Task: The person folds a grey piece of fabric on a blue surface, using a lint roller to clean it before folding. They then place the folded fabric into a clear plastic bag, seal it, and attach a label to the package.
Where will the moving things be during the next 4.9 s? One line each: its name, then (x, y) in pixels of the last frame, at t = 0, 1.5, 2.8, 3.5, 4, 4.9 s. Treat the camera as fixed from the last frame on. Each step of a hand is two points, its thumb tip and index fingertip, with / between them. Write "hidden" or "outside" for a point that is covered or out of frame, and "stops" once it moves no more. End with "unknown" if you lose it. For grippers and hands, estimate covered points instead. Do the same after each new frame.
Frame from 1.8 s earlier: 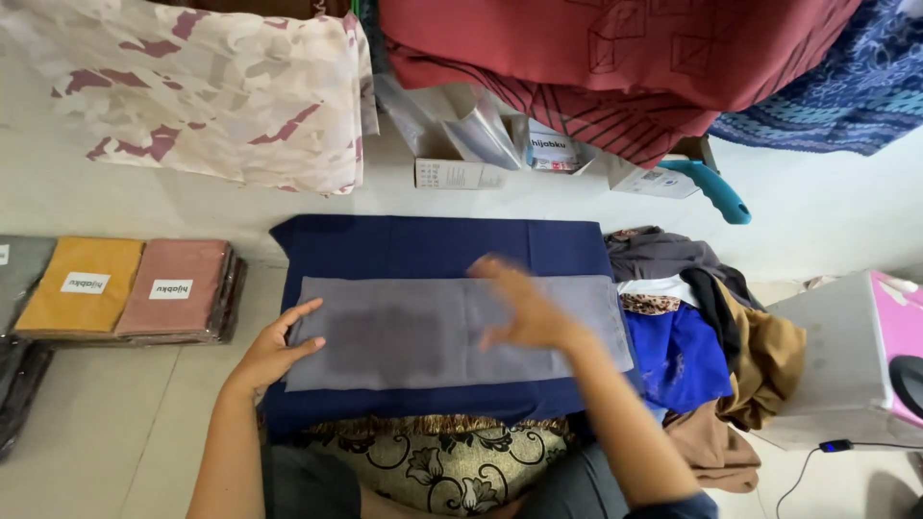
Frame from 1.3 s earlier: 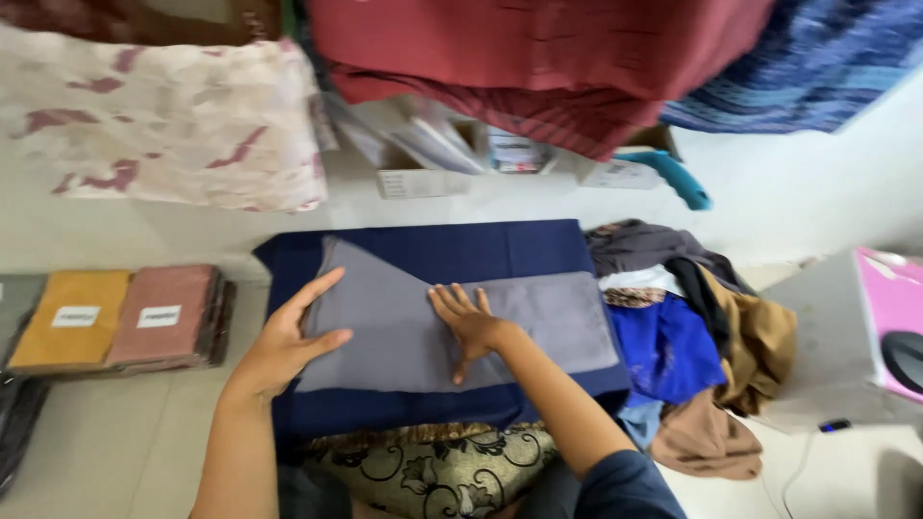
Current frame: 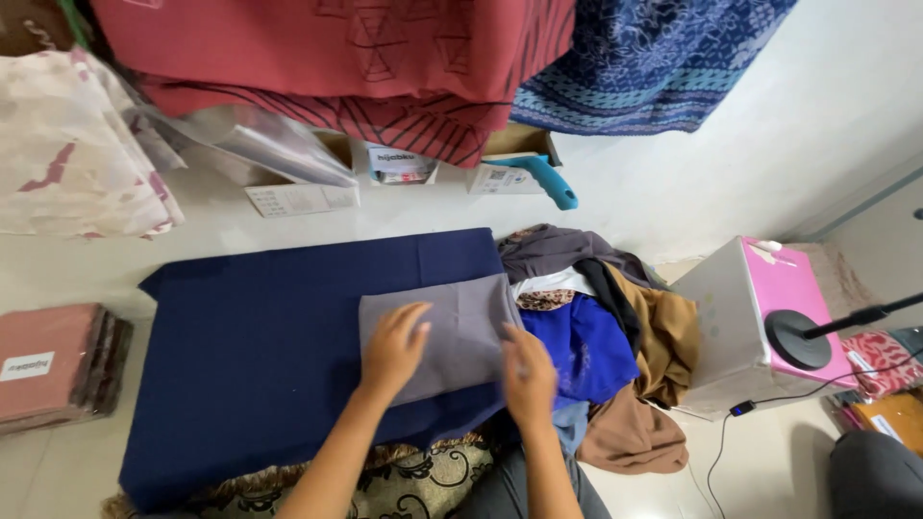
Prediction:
grey fabric: (444, 337) (442, 328) (364, 383) (365, 388) (372, 348) (371, 341)
left hand: (423, 325)/(427, 304) (374, 339)/(366, 334) (301, 482)/(307, 478) (306, 470)/(308, 463) (309, 334)/(299, 331) (327, 317)/(306, 316)
right hand: (509, 345)/(506, 328) (454, 294)/(448, 264) (431, 449)/(413, 449) (420, 457)/(417, 449) (410, 319)/(419, 319) (392, 303)/(413, 312)

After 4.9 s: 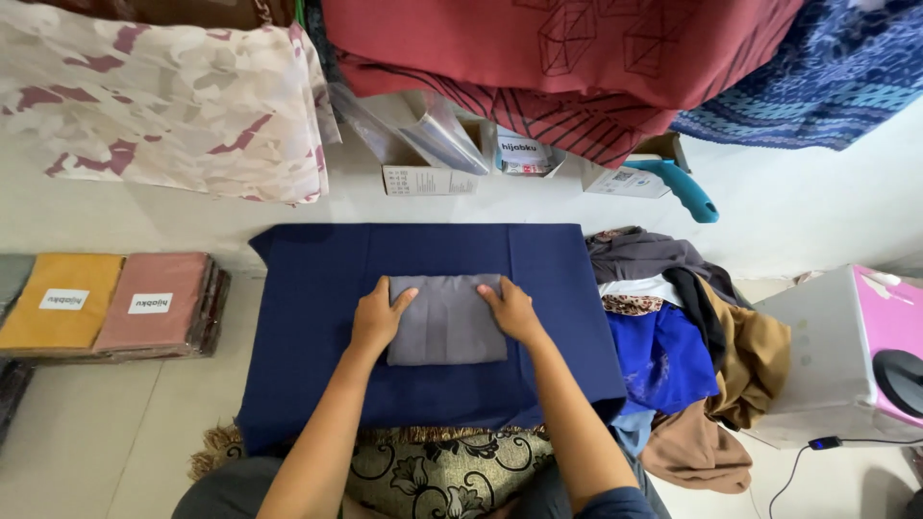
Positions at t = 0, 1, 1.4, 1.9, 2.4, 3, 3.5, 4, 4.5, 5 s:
grey fabric: (446, 319) (442, 333) (441, 330) (433, 333) (442, 344) (530, 367) (564, 360) stops
clear plastic bag: hidden hidden hidden hidden hidden hidden hidden (428, 165) (349, 330) (356, 348)
clear plastic bag: hidden hidden hidden hidden hidden hidden hidden (428, 164) (357, 324) (371, 334)
left hand: (417, 291)/(393, 287) (406, 330)/(392, 331) (403, 316)/(390, 308) (411, 320)/(396, 319) (421, 317)/(414, 311) (473, 262)/(466, 255) (416, 104)/(400, 108) (366, 147)/(339, 159) (339, 354)/(355, 353) (387, 400)/(380, 369)
right hand: (477, 286)/(493, 296) (486, 319)/(490, 329) (478, 310)/(490, 311) (451, 297)/(460, 281) (444, 334)/(443, 299) (533, 360)/(529, 332) (565, 355)/(567, 329) (563, 359)/(565, 334) stops

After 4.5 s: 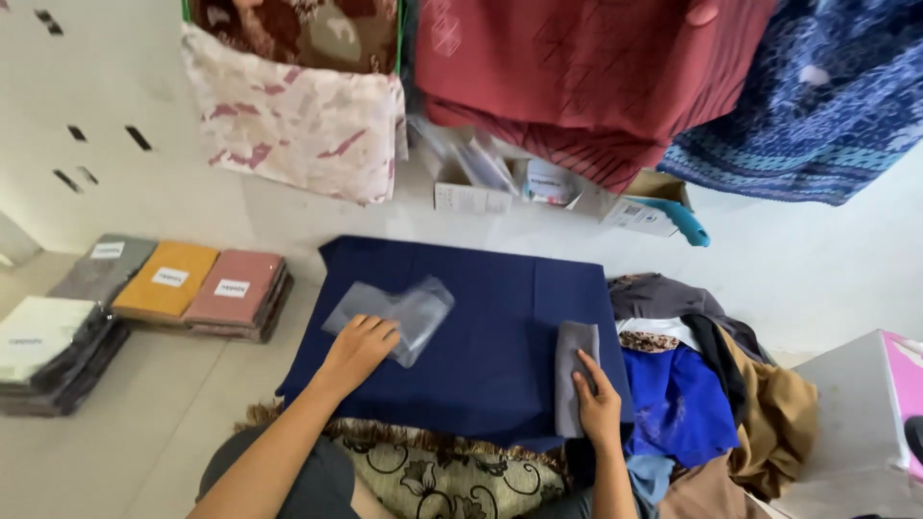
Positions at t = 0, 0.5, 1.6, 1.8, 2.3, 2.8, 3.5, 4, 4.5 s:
grey fabric: (577, 379) (572, 378) (515, 360) (513, 351) (503, 372) (582, 369) (582, 369) (508, 375) (507, 380)
clear plastic bag: (389, 317) (392, 335) (417, 338) (417, 338) (417, 338) (420, 334) (412, 327) (408, 335) (419, 329)
clear plastic bag: (397, 314) (406, 327) (416, 338) (393, 331) (361, 277) (383, 273) stops
left hand: (378, 339)/(391, 339) (411, 389)/(410, 360) (445, 349)/(445, 348) (411, 330)/(414, 328) (398, 269)/(397, 269) (471, 337)/(467, 331) (464, 339)/(463, 342) (456, 337)/(459, 339) (469, 335)/(472, 335)
right hand: (578, 375)/(580, 354) (572, 373)/(574, 352) (516, 352)/(515, 331) (515, 346)/(514, 323) (504, 366)/(499, 344) (582, 362)/(582, 340) (582, 362)/(583, 341) (507, 372)/(493, 356) (503, 376)/(478, 369)

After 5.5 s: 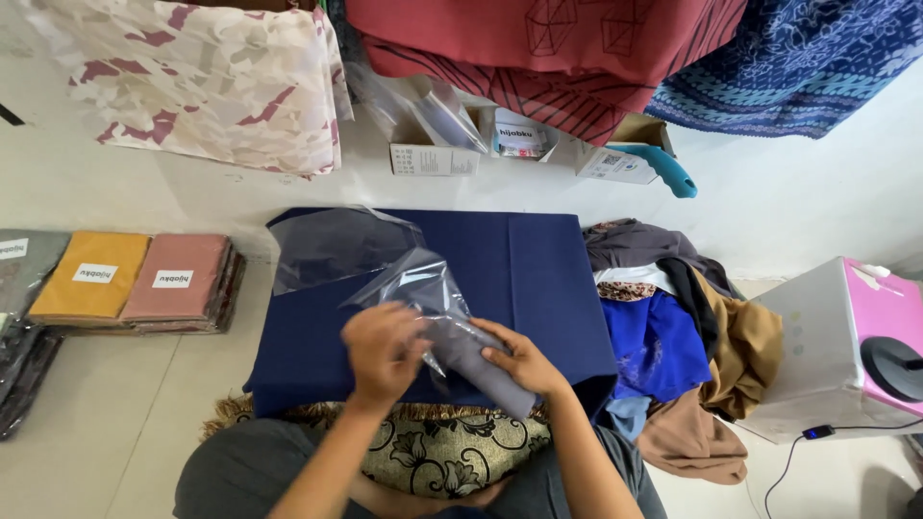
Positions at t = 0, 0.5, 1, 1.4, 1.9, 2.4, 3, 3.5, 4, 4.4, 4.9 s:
grey fabric: (480, 363) (468, 359) (485, 342) (468, 311) (470, 309) (448, 310) (468, 323) (470, 324) (440, 314) (424, 307) (413, 304)
clear plastic bag: (415, 306) (432, 313) (459, 303) (447, 294) (443, 289) (421, 295) (433, 307) (432, 306) (421, 302) (414, 299) (414, 304)
left hand: (430, 337)/(424, 323) (430, 341)/(460, 331) (442, 336)/(451, 339) (478, 340)/(466, 332) (477, 353)/(421, 310) (419, 334)/(383, 310) (406, 339)/(377, 318) (439, 325)/(430, 303) (478, 355)/(484, 316) (469, 344)/(473, 304) (461, 340)/(464, 304)
right hand: (482, 357)/(468, 326) (473, 351)/(491, 302) (493, 346)/(503, 298) (485, 324)/(457, 295) (502, 330)/(489, 306) (478, 319)/(453, 302) (488, 366)/(476, 346) (473, 386)/(461, 345) (467, 363)/(452, 341) (459, 368)/(455, 346) (457, 352)/(451, 343)

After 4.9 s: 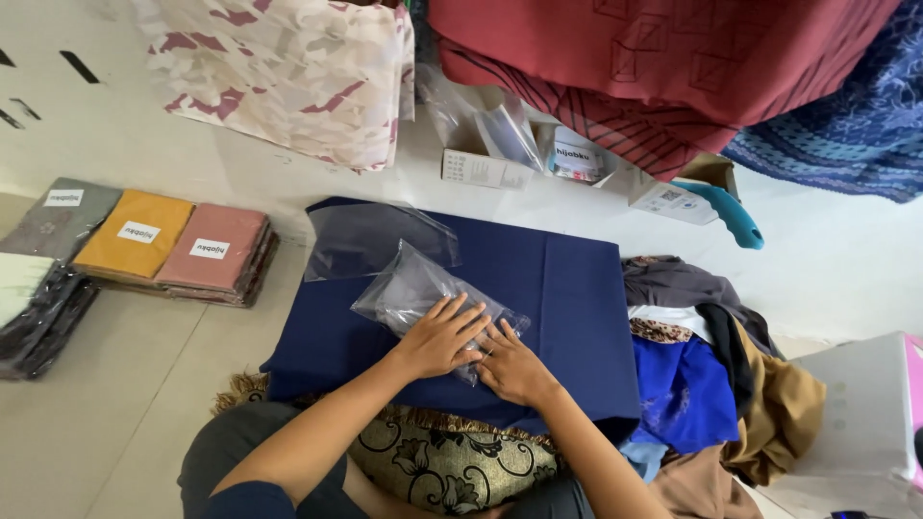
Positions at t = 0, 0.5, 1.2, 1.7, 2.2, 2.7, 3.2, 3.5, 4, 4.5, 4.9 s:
grey fabric: (436, 310) (432, 313) (452, 330) stops
clear plastic bag: (437, 310) (442, 316) (466, 335) stops
clear plastic bag: (379, 239) (379, 239) (379, 239) (379, 239) (375, 237) (395, 233) (473, 329) (472, 334) (466, 327) stops
bunch of clear plastic bags: (495, 131) (495, 131) (495, 131) (495, 131) (495, 131) (495, 131) (495, 131) (495, 131) (500, 128) (497, 115) (483, 83)
left hand: (482, 356)/(489, 320) (496, 355)/(500, 316) (452, 325)/(451, 294) (451, 332)/(449, 300) (317, 263)/(289, 260) (322, 264)/(318, 260) (406, 331)/(405, 336) (428, 262)/(405, 226) (503, 136)/(489, 103) (489, 119)/(474, 112) (473, 72)/(431, 83)
right hand: (475, 367)/(469, 357) (481, 368)/(467, 351) (473, 334)/(493, 304) (463, 339)/(489, 311) (427, 230)/(448, 212) (456, 235)/(458, 239) (538, 329)/(539, 337) (535, 345)/(537, 354) (532, 351)/(530, 358) stops

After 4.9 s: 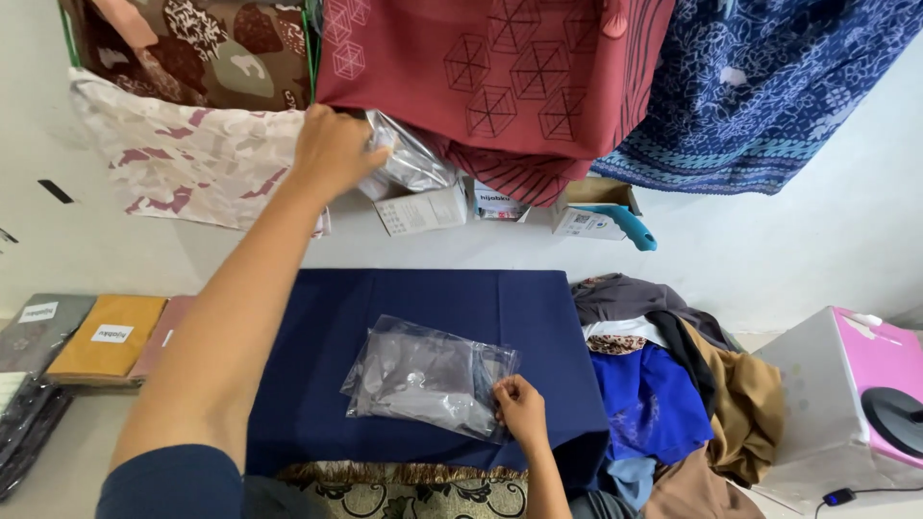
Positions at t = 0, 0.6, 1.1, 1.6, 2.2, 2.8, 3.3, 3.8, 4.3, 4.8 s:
bunch of clear plastic bags: (405, 156) (415, 172) (413, 177) (411, 176) (410, 185) (417, 208) (413, 181) (409, 179) (413, 176) (400, 174)
left hand: (389, 149)/(353, 163) (393, 166)/(380, 157) (407, 184)/(398, 160) (410, 166)/(411, 147) (384, 194)/(405, 164) (396, 212)/(413, 192) (401, 170)/(409, 155) (411, 178)/(417, 155) (416, 189)/(423, 156) (383, 251)/(371, 233)
right hand: (498, 386)/(498, 396) (465, 263)/(473, 247) (419, 199)/(430, 178) (415, 192)/(429, 173) (416, 204)/(419, 193) (427, 217)/(418, 181) (427, 196)/(426, 166) (421, 197)/(423, 165) (433, 193)/(441, 162) (488, 262)/(494, 251)

